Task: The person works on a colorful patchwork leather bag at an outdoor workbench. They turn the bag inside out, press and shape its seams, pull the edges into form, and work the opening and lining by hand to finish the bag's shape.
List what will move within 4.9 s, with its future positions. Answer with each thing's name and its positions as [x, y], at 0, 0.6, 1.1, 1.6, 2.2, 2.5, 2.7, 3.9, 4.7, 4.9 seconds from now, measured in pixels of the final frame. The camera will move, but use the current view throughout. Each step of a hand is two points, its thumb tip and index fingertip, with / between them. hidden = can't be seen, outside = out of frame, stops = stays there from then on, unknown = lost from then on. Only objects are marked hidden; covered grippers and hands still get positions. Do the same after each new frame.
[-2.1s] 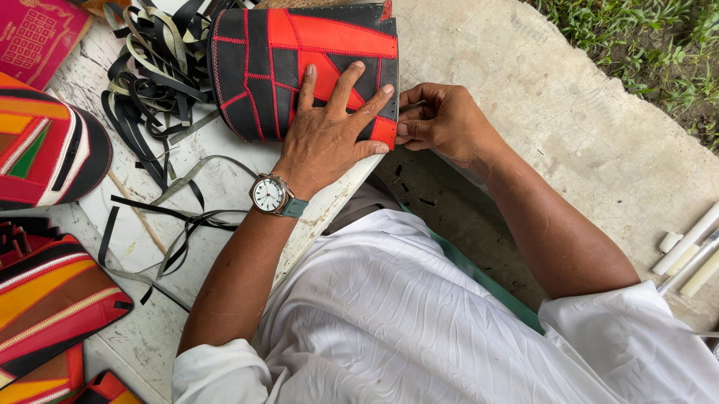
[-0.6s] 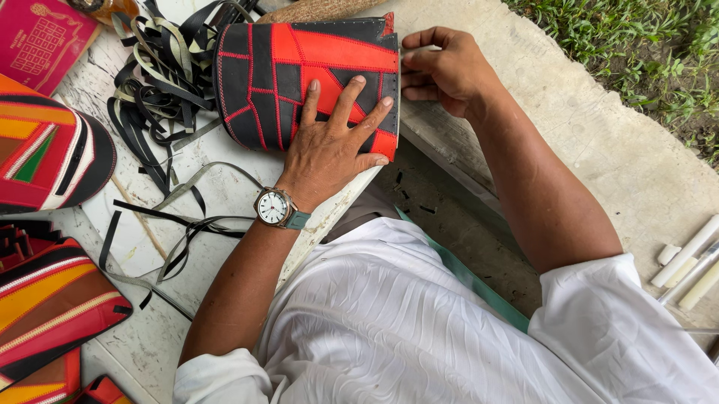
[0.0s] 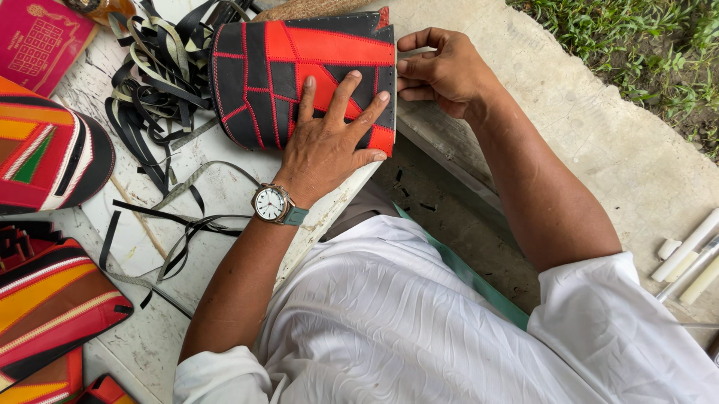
red and black patchwork leather bag: [306, 83] [306, 85] [304, 84] [300, 84] [296, 74] [312, 92] [319, 104] [346, 95] [378, 73] [381, 88]
left hand: [383, 162]/[386, 99] [382, 162]/[383, 98] [386, 155]/[384, 87] [387, 148]/[377, 77] [275, 48]/[228, 24] [293, 97]/[268, 49] [333, 66]/[316, 50] [320, 48]/[307, 41] outside [402, 25]/[378, 17]
right hand: [404, 61]/[404, 47] [409, 34]/[411, 23] [408, 71]/[403, 54] [395, 107]/[393, 98] [340, 47]/outside [344, 28]/outside [350, 47]/outside [371, 46]/[367, 29] outside [427, 30]/[443, 14]

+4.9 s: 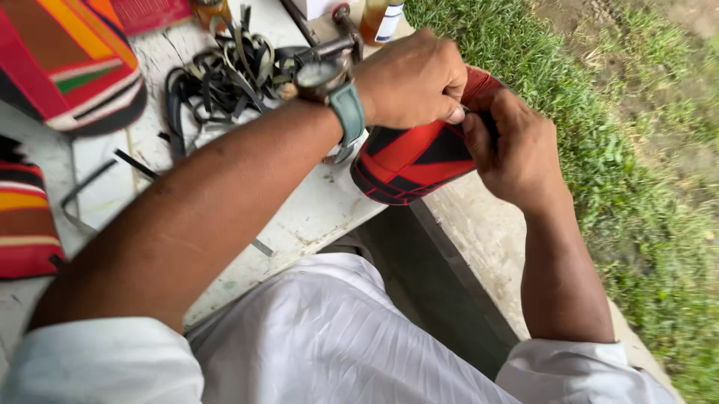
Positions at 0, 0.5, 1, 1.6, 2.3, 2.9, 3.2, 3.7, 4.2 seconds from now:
red and black patchwork leather bag: [425, 144] [415, 143] [408, 168] [422, 151] [422, 169] [427, 172] [428, 174] [428, 165] [426, 163]
left hand: [456, 111]/[442, 102] [404, 116]/[402, 68] [423, 144]/[421, 85] [437, 126]/[435, 70] [432, 129]/[429, 77] [430, 139]/[430, 93] [423, 140]/[430, 100] [429, 130]/[434, 91] [436, 123]/[438, 87]
right hand: [468, 121]/[481, 116] [394, 180]/[405, 162] [439, 152]/[434, 107] [431, 154]/[451, 80] [450, 151]/[459, 93] [435, 151]/[437, 92] [446, 159]/[437, 90] [451, 145]/[447, 78] [445, 140]/[447, 74]

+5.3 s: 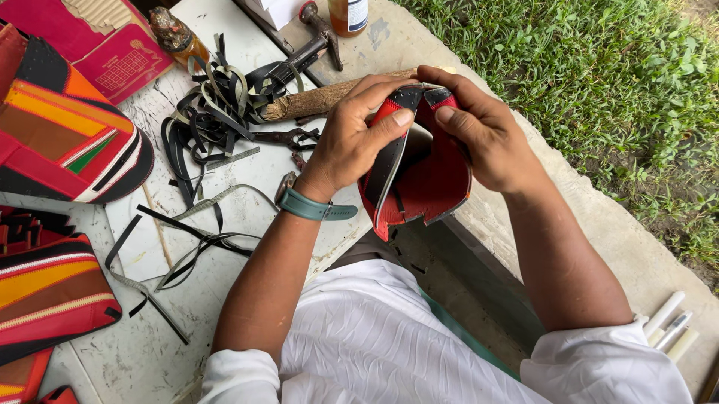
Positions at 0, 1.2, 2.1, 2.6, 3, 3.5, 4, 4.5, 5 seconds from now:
red and black patchwork leather bag: [416, 159] [415, 157] [417, 165] [336, 156] [331, 157] [332, 158] [391, 164] [458, 168] [470, 177]
left hand: [407, 115]/[415, 81] [419, 142]/[407, 72] [384, 162]/[360, 107] [287, 115]/[279, 98] [269, 111]/[270, 112] [279, 133]/[290, 109] [374, 131]/[380, 99] [531, 197]/[485, 110] [511, 204]/[492, 130]
right hand: [441, 109]/[422, 72] [437, 119]/[437, 56] [461, 121]/[460, 106] [354, 104]/[347, 92] [341, 104]/[336, 90] [341, 105]/[344, 88] [388, 84]/[397, 74] [549, 124]/[534, 109] [546, 143]/[548, 153]

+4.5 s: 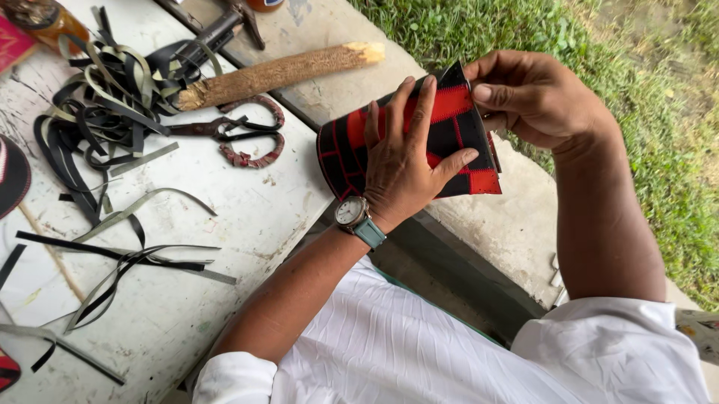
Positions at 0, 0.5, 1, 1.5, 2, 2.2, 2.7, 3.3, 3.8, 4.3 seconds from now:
red and black patchwork leather bag: [407, 137] [418, 146] [421, 149] [389, 134] [408, 145] [404, 144] [406, 150] [406, 145] [411, 153] [411, 147]
left hand: [475, 157]/[428, 76] [458, 167]/[436, 96] [435, 164]/[433, 122] [414, 149]/[393, 59] [428, 157]/[454, 73] [430, 133]/[455, 71] [434, 113]/[434, 87] [430, 112]/[432, 86] [426, 118]/[423, 114] [435, 92]/[427, 77]
right hand: [484, 87]/[468, 75] [480, 107]/[481, 116] [489, 116]/[492, 123] [433, 85]/[423, 89] [466, 90]/[457, 101] [457, 85]/[455, 100] [462, 83]/[460, 91] [470, 99]/[442, 95] [496, 58]/[475, 64] [466, 146]/[475, 101]

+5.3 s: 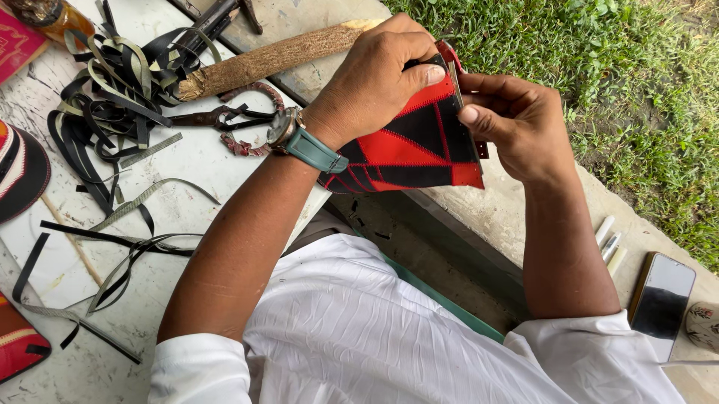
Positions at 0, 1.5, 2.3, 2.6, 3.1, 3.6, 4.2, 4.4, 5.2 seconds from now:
red and black patchwork leather bag: [407, 129] [387, 133] [326, 100] [344, 91] [349, 108] [339, 107] [320, 97] stops
left hand: [443, 76]/[424, 65] [422, 152]/[360, 58] [342, 112]/[283, 11] [329, 111]/[292, 23] [347, 98]/[306, 4] [322, 92]/[312, 6] [319, 92]/outside [308, 83]/outside [309, 69]/outside
right hand: [465, 111]/[464, 83] [423, 94]/[401, 72] [360, 74]/[320, 25] [376, 119]/[357, 31] [390, 94]/[347, 37] [346, 66]/[341, 9] [324, 27]/[293, 4] [326, 34]/[301, 8] [319, 28]/outside

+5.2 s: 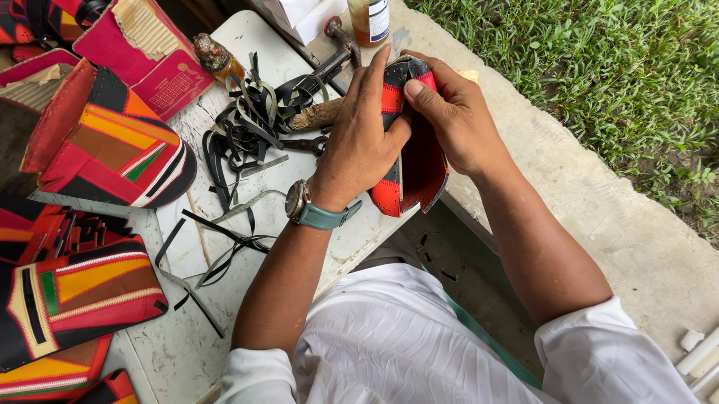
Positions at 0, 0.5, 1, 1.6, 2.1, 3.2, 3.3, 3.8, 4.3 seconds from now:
left hand: [399, 117]/[383, 42] [400, 119]/[387, 43] [406, 114]/[384, 36] [420, 114]/[396, 39] [413, 110]/[400, 37] [398, 103]/[404, 71] [403, 102]/[410, 64] [404, 110]/[404, 62] [415, 117]/[405, 58]
right hand: [412, 86]/[401, 61] [415, 86]/[405, 60] [430, 80]/[409, 51] [431, 76]/[411, 56] [432, 76]/[419, 74] [444, 77]/[421, 66] [442, 78]/[418, 66] [426, 94]/[415, 65] [440, 97]/[424, 69]

